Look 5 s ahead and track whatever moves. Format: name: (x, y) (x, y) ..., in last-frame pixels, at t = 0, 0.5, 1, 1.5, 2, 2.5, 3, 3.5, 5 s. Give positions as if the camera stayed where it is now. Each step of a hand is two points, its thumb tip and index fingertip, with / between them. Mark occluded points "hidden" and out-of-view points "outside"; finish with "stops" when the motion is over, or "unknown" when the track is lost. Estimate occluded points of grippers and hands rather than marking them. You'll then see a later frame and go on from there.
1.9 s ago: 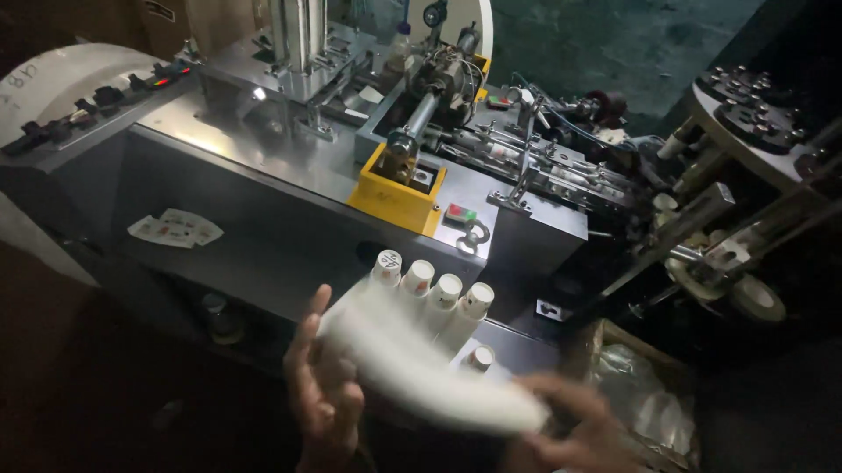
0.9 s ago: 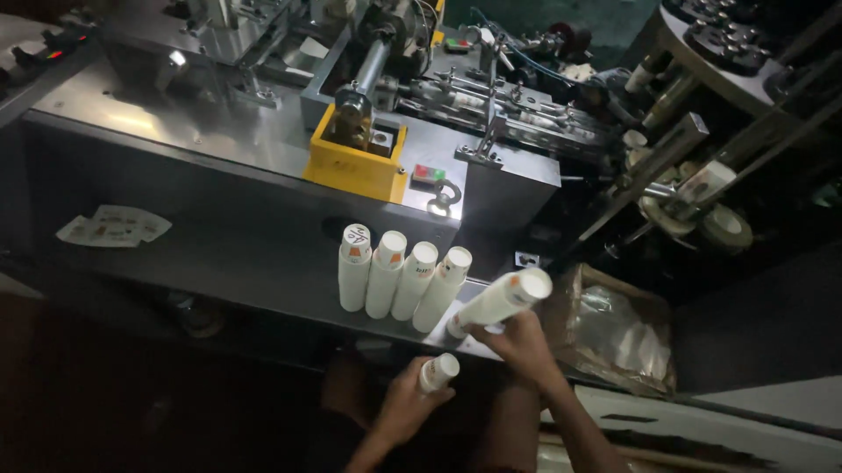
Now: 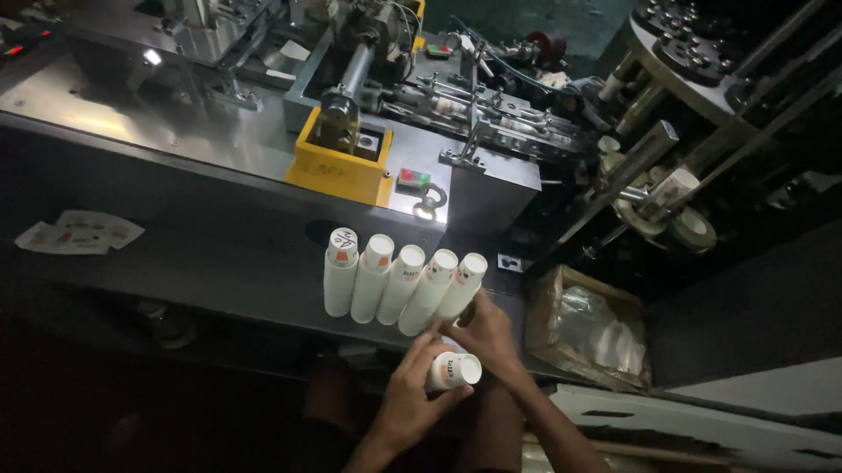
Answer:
tall stack of white paper cups: (458, 292) (456, 300) (459, 297) (473, 292) (470, 326) (487, 319) (457, 297) (446, 301) (446, 292)
short stack of white paper cups: (455, 372) (465, 363) (466, 369) (469, 374) (470, 386) (452, 398) (437, 365) (437, 372) (252, 249)
left hand: (472, 391)/(454, 352) (476, 385)/(458, 349) (476, 392)/(457, 354) (475, 396)/(460, 360) (476, 416)/(461, 381) (462, 424)/(446, 389) (453, 387)/(436, 351) (452, 391)/(435, 359) (604, 324)/(569, 298)
right hand: (438, 324)/(461, 291) (456, 321)/(458, 279) (448, 321)/(457, 286) (459, 312)/(463, 289) (459, 344)/(477, 315) (465, 341)/(477, 316) (445, 318)/(456, 285) (448, 297)/(451, 276) (623, 346)/(622, 337)

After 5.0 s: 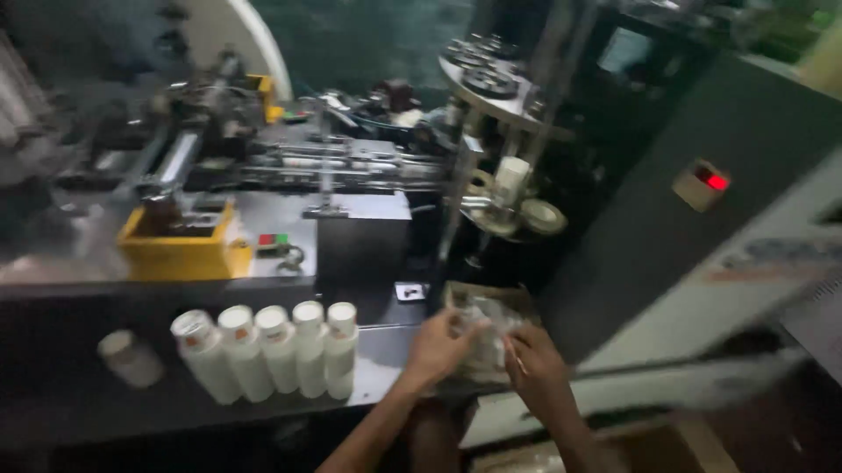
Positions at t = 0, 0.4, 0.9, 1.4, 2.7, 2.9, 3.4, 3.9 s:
tall stack of white paper cups: (341, 351) (341, 351) (341, 351) (341, 351) (341, 351) (341, 351) (350, 331) (381, 343)
clear plastic sleeve: (484, 336) (488, 345) (357, 378) (380, 427) (373, 439) (375, 351) (359, 331) (397, 336)
left hand: (487, 330)/(461, 313) (466, 357)/(467, 357) (286, 421)/(292, 421) (342, 436)/(339, 442) (354, 444)/(355, 450) (345, 341)/(355, 342) (331, 339)/(327, 343) (314, 376)/(329, 372)

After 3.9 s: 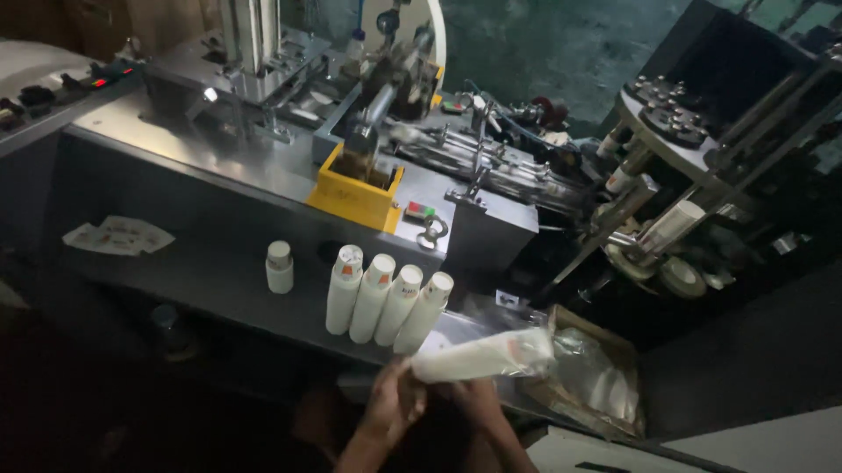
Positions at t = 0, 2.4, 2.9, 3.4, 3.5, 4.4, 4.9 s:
tall stack of white paper cups: (480, 357) (399, 452) (413, 462) (411, 469) outside (411, 445) (413, 446)
clear plastic sleeve: (493, 355) (412, 454) (418, 464) stops
left hand: (413, 367)/(425, 368) (426, 460)/(427, 447) unknown
right hand: (451, 379)/(448, 361) (439, 466)/(439, 453) outside/(445, 469) (435, 462)/(449, 458) (434, 463)/(448, 456) (442, 468)/outside (443, 472)/outside

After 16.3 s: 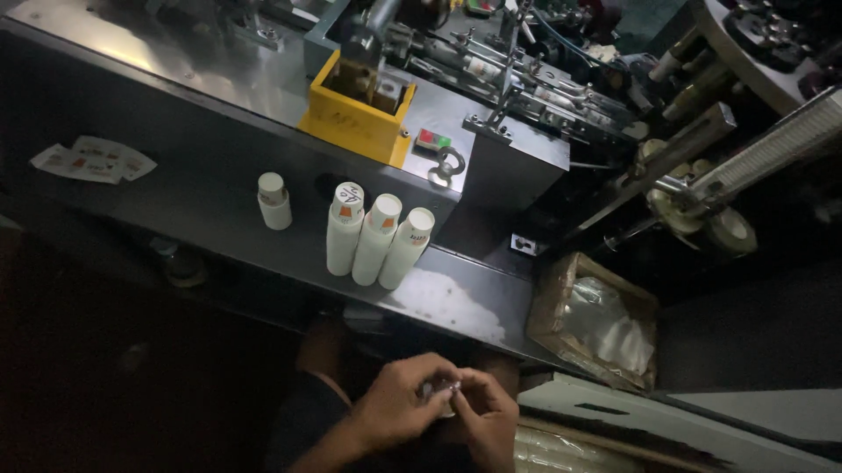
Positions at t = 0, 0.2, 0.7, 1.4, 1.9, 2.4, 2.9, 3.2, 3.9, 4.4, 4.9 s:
tall stack of white paper cups: (443, 399) (452, 400) (454, 403) (479, 399) hidden hidden hidden hidden hidden hidden hidden
clear plastic sleeve: (446, 393) (454, 393) (454, 399) (479, 392) hidden hidden hidden hidden hidden hidden hidden
clear plastic sleeve: hidden hidden hidden hidden hidden (598, 293) (603, 294) (616, 296) (474, 303) (437, 342) hidden
left hand: (452, 397)/(456, 380) (452, 402)/(459, 385) (457, 386)/(456, 378) (472, 402)/(474, 390) (471, 397)/(471, 383) (484, 380)/(486, 372) (586, 322)/(583, 303) (604, 274)/(597, 269) (374, 290)/(372, 292) (414, 332)/(407, 350) (420, 365)/(410, 363)
right hand: (452, 390)/(457, 373) (459, 386)/(462, 372) (461, 395)/(463, 380) (451, 409)/(477, 364) (587, 464)/(595, 450) (598, 316)/(613, 294) (634, 302)/(629, 303) (662, 308)/(650, 303) (602, 333)/(599, 316) (456, 348)/(461, 332) (431, 378)/(425, 372)

